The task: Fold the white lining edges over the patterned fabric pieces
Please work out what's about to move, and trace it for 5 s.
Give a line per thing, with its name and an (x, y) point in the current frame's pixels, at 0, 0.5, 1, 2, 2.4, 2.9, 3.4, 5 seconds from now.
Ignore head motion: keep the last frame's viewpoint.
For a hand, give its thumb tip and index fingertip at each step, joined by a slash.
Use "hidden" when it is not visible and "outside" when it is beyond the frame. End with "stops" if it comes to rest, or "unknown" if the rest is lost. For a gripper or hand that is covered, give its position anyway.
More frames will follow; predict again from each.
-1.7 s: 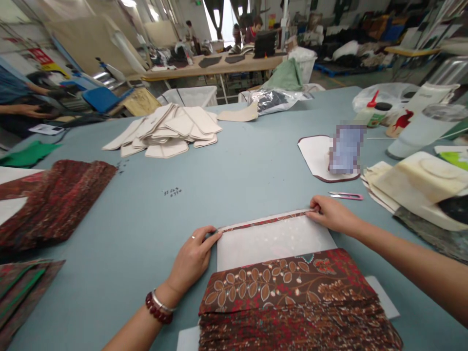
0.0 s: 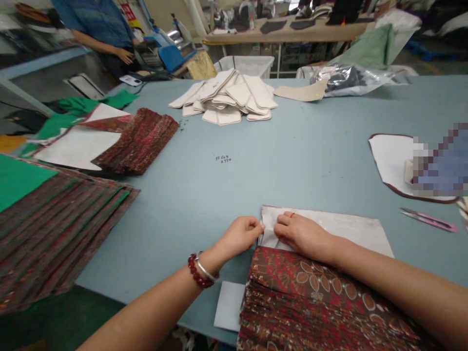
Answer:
patterned fabric piece with white lining: (333, 231) (319, 243) (320, 235) (315, 237) (317, 235) (317, 233) (343, 287) (332, 280)
left hand: (266, 227)/(259, 236) (273, 217)/(272, 218) (269, 209)/(269, 201) (265, 216)/(270, 213) (257, 214)/(266, 213) (253, 214)/(267, 211) (285, 286)/(297, 253) (270, 209)/(268, 208)
right hand: (278, 235)/(282, 240) (270, 221)/(266, 205) (317, 216)/(320, 216) (325, 222)/(318, 222) (374, 224)/(359, 226) (378, 222)/(377, 225) (372, 275)/(390, 290) unknown

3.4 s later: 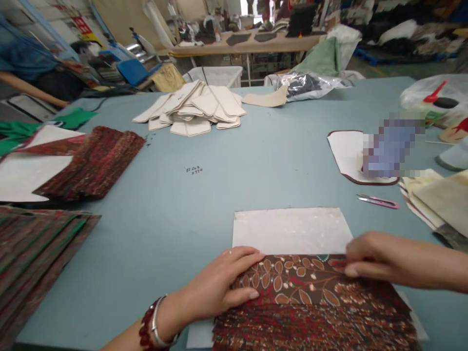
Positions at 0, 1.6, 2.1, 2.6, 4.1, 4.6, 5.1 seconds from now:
patterned fabric piece with white lining: (307, 279) (296, 274) (296, 274) (296, 274) hidden hidden hidden
patterned fabric piece with white lining: (291, 231) (291, 230) (284, 235) (286, 237) (309, 284) (295, 279) (295, 279)
patterned fabric piece with white lining: hidden hidden hidden hidden (292, 233) (297, 224) (293, 228)
left hand: (254, 290)/(264, 255) (238, 216)/(239, 214) (236, 216)/(244, 216) (245, 222)/(257, 216) (262, 291)/(272, 257) (229, 289)/(246, 288) (244, 222)/(246, 229)

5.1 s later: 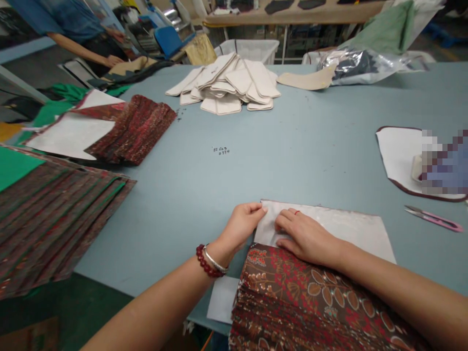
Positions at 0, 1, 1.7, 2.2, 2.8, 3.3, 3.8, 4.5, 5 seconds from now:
patterned fabric piece with white lining: (329, 229) (322, 232) (311, 235) (314, 234) (316, 230) (335, 256) (347, 308) (325, 291) (325, 291)
patterned fabric piece with white lining: hidden hidden hidden hidden hidden (331, 231) (331, 231) (330, 230) (318, 241)
left hand: (272, 212)/(272, 219) (267, 209)/(265, 208) (265, 207)/(272, 206) (264, 209)/(268, 208) (250, 207)/(265, 205) (258, 200)/(268, 193) (322, 350)/(354, 331) (267, 223)/(262, 232) (270, 210)/(269, 209)

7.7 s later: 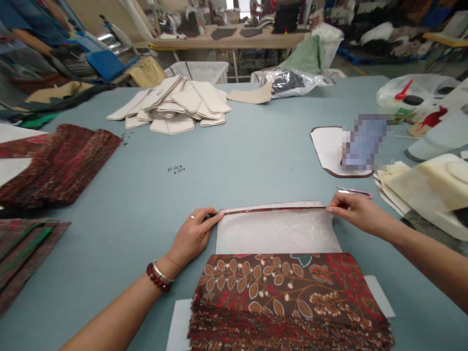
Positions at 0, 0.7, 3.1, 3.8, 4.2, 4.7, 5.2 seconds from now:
patterned fabric piece with white lining: (278, 230) (289, 231) hidden (285, 276) stops
patterned fabric piece with white lining: hidden hidden (279, 220) (285, 222) (282, 221) (273, 235) (279, 232)
left hand: (211, 224)/(226, 216) (288, 215)/(290, 215) unknown
right hand: (327, 209)/(334, 214) (312, 213)/(297, 210) (249, 235)/(242, 233) (242, 232)/(240, 238) (246, 247)/(241, 254) (232, 221)/(235, 213) (278, 210)/(285, 209)

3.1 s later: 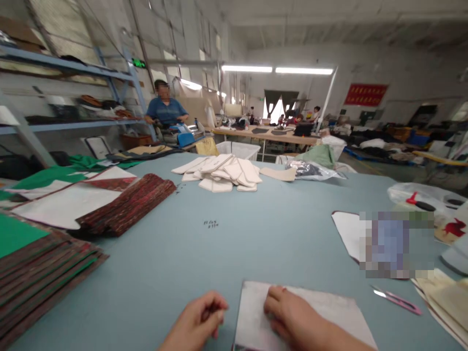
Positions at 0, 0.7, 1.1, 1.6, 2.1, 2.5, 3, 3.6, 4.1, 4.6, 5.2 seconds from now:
patterned fabric piece with white lining: (311, 314) (320, 318) (317, 315) (309, 333) (312, 332) (303, 334) (305, 335) (309, 332) (307, 330) outside outside
patterned fabric piece with white lining: hidden hidden hidden hidden hidden hidden hidden hidden hidden (310, 322) (317, 314)
right hand: (276, 326)/(268, 320) (269, 318)/(267, 327) (276, 343)/outside (265, 298)/(267, 288) (310, 297)/(317, 299) (297, 291)/(286, 291) (294, 302)/(284, 297) (355, 308)/(343, 312) (357, 301)/(362, 308) outside (269, 327)/(272, 334)

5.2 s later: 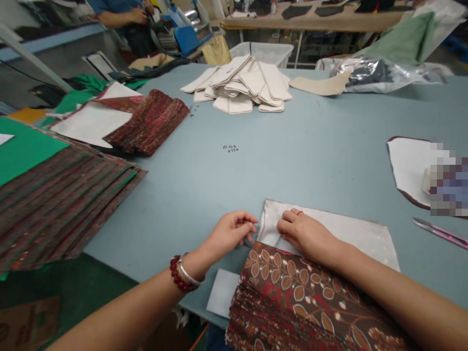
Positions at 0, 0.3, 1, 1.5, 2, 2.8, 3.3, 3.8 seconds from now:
patterned fabric piece with white lining: (336, 232) (337, 233) (328, 237) (318, 235) (317, 238) (327, 238) (327, 239) (347, 302)
left hand: (253, 226)/(258, 226) (272, 218)/(269, 228) (272, 208)/(269, 208) (273, 201)/(279, 201) (274, 209)/(281, 208) (259, 207)/(272, 206) (253, 208)/(270, 205) (296, 283)/(308, 254)

